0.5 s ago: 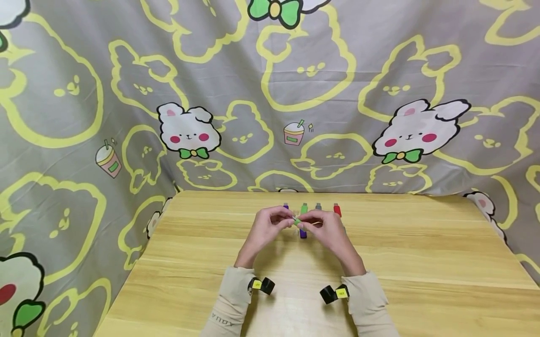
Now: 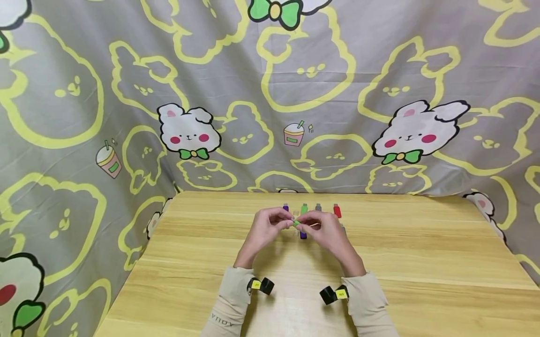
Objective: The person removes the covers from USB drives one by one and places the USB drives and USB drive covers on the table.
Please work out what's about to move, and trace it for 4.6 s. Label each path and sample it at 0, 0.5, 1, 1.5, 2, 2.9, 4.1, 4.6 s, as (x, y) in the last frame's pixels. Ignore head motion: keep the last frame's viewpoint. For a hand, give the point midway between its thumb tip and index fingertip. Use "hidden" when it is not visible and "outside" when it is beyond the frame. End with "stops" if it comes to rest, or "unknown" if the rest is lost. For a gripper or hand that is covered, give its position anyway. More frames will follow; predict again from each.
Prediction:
green USB drive: (297, 225) (307, 223) (307, 218) (299, 224) (292, 226) (285, 230) stops
clear plastic USB cover: (293, 220) (272, 213) (278, 217) (275, 216) (274, 216) (273, 216) (272, 221) (275, 227)
left hand: (294, 222) (273, 213) (279, 217) (276, 217) (274, 216) (272, 218) (271, 222) (273, 228)
right hand: (298, 226) (309, 225) (306, 219) (296, 222) (291, 221) (283, 223) (286, 224) (303, 228)

